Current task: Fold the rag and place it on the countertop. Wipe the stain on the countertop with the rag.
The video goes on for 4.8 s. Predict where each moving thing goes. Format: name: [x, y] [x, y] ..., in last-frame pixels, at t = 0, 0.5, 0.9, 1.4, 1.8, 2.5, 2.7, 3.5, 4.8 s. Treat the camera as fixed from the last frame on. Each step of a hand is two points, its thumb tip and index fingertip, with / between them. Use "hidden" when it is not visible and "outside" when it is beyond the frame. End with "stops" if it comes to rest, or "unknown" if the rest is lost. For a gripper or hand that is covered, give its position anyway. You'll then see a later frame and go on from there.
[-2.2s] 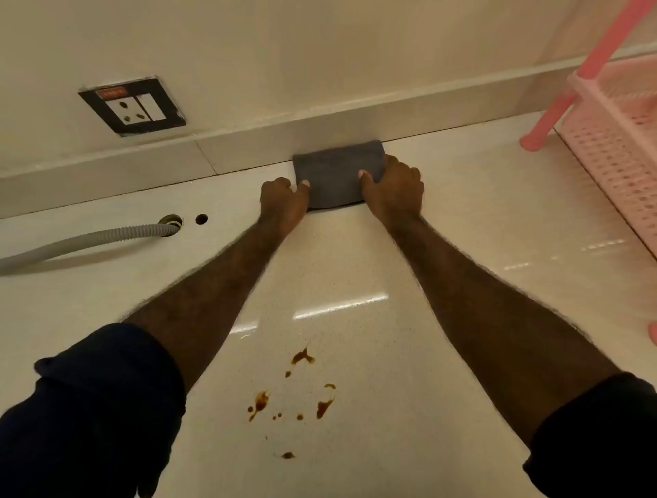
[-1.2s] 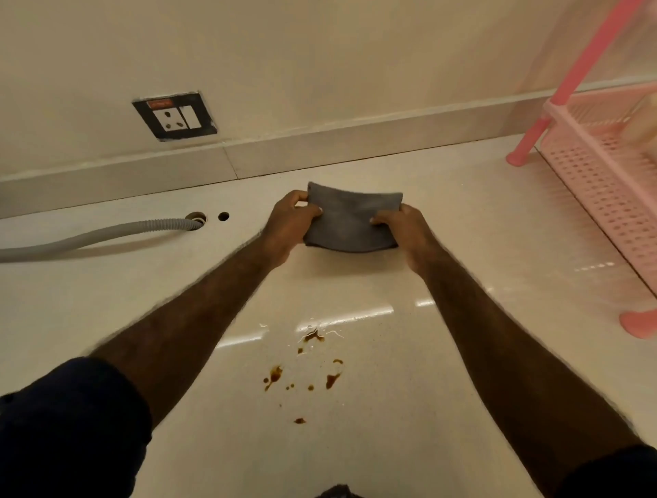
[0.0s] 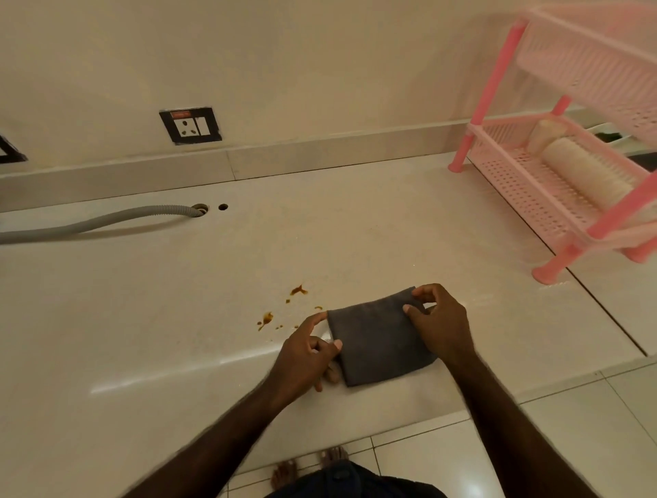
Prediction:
dark gray folded rag: [381, 338] [382, 338] [362, 335] [377, 316] [379, 276] [355, 336] [343, 290] [353, 346] [361, 313]
left hand: [340, 341]/[328, 312] [246, 327]/[230, 308] [219, 328]/[196, 311] stops
right hand: [406, 307]/[416, 297] [356, 329]/[388, 306] [336, 343]/[357, 300] [356, 304]/[378, 282] [357, 276]/[374, 252] [333, 342]/[341, 298] [321, 292]/[327, 259] [334, 338]/[356, 302] [334, 314]/[352, 280]

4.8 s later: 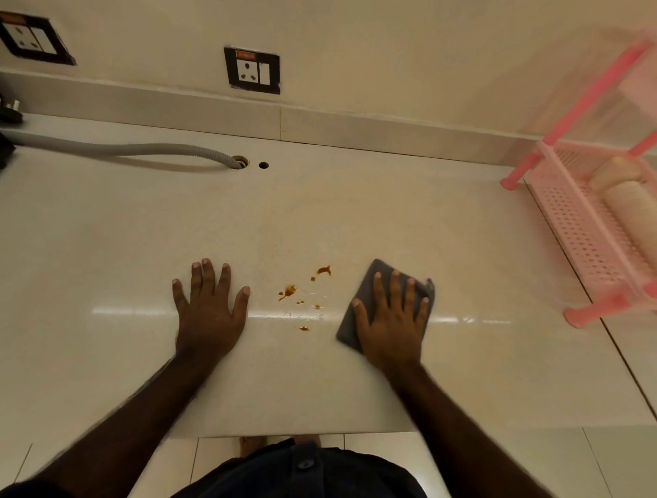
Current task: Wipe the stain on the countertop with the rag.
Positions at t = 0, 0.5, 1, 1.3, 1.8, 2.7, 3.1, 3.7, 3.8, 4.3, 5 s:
dark gray folded rag: [386, 310] [369, 297] [352, 285] [322, 259] [383, 318] [380, 265] [357, 343] [443, 314] [430, 288] [353, 323] [338, 226]
right hand: [359, 304]/[383, 275] [341, 303]/[357, 269] [326, 288]/[333, 255] [302, 266]/[297, 234] [359, 326]/[364, 286] [360, 268]/[372, 238] [323, 342]/[345, 301] [416, 297]/[442, 278] [405, 275]/[431, 258] [319, 333]/[335, 290] [313, 225]/[328, 203]

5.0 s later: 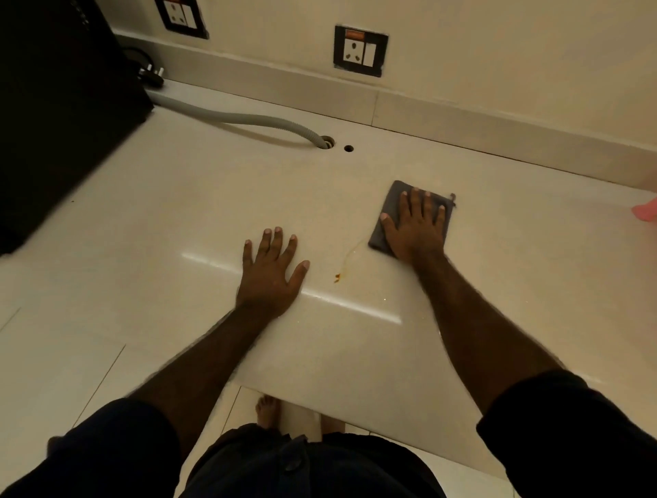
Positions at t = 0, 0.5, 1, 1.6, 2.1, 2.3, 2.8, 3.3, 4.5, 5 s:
dark gray folded rag: [412, 223] [377, 297] [448, 258] [439, 263] [399, 190] [364, 196] [332, 268] [400, 313] [300, 274] [442, 343]
left hand: [303, 262]/[292, 234] [302, 262]/[291, 234] [303, 261]/[290, 234] [302, 261]/[290, 234] [301, 259]/[290, 233] [293, 255]/[283, 231] [275, 249]/[264, 228] [280, 253]/[270, 237] [239, 259]/[227, 234] [241, 263]/[226, 237]
right hand: [385, 216]/[407, 196] [366, 314]/[363, 270] [430, 238]/[461, 235] [419, 253]/[444, 236] [374, 185]/[390, 163] [343, 198]/[349, 169] [318, 288]/[298, 248] [386, 319]/[394, 272] [277, 288]/[286, 243] [411, 325]/[452, 304]

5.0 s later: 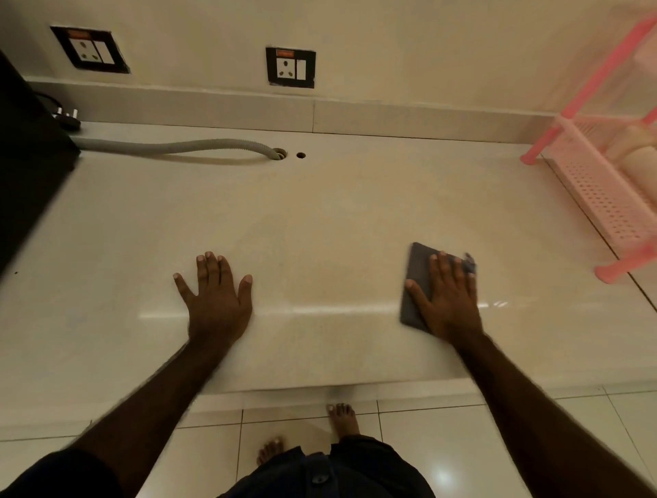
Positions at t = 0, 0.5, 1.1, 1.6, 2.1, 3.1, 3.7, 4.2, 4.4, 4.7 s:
dark gray folded rag: [438, 292] [440, 257] [313, 244] [378, 276] [460, 299] [339, 278] [329, 321] [444, 319] [436, 329] [380, 325]
left hand: [246, 279]/[217, 260] [247, 280]/[219, 262] [243, 274]/[219, 256] [246, 276]/[219, 257] [249, 276]/[219, 258] [316, 269]/[310, 245] [308, 331]/[298, 297] [421, 322]/[415, 293] [412, 325]/[409, 295] [348, 330]/[346, 298]
right hand: [412, 285]/[434, 259] [410, 240]/[441, 230] [298, 262]/[288, 225] [368, 292]/[352, 252] [437, 300]/[448, 266] [331, 277]/[339, 249] [328, 324]/[315, 289] [447, 320]/[439, 288] [441, 328]/[435, 295] [378, 328]/[371, 291]

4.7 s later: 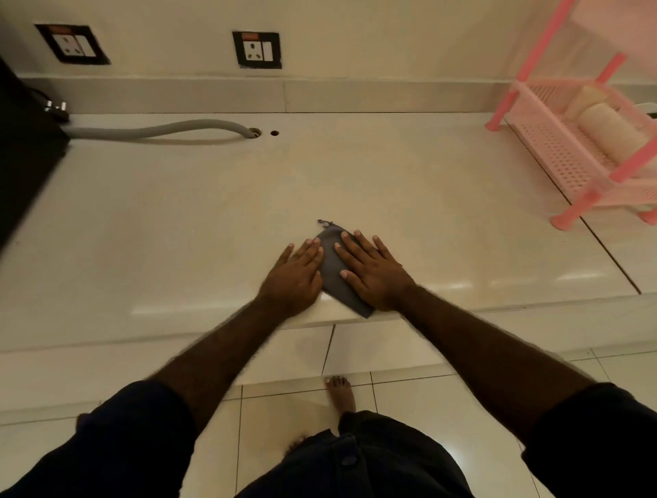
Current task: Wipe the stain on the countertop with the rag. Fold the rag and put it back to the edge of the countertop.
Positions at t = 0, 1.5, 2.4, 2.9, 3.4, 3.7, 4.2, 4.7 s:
dark gray folded rag: [343, 270] [357, 311] [366, 285] [386, 212] [389, 184] [379, 153] [372, 128] [372, 125]
left hand: [313, 274]/[314, 250] [324, 327]/[345, 298] [361, 243]/[372, 219] [360, 204]/[368, 208] [349, 169]/[353, 167] [348, 134]/[350, 134] [347, 109]/[342, 111] [346, 105]/[341, 109]
right hand: [340, 271]/[335, 243] [362, 332]/[363, 289] [374, 249]/[355, 260] [436, 170]/[406, 179] [414, 161]/[404, 171] [408, 137]/[403, 140] [394, 111]/[395, 114] [393, 106]/[402, 108]

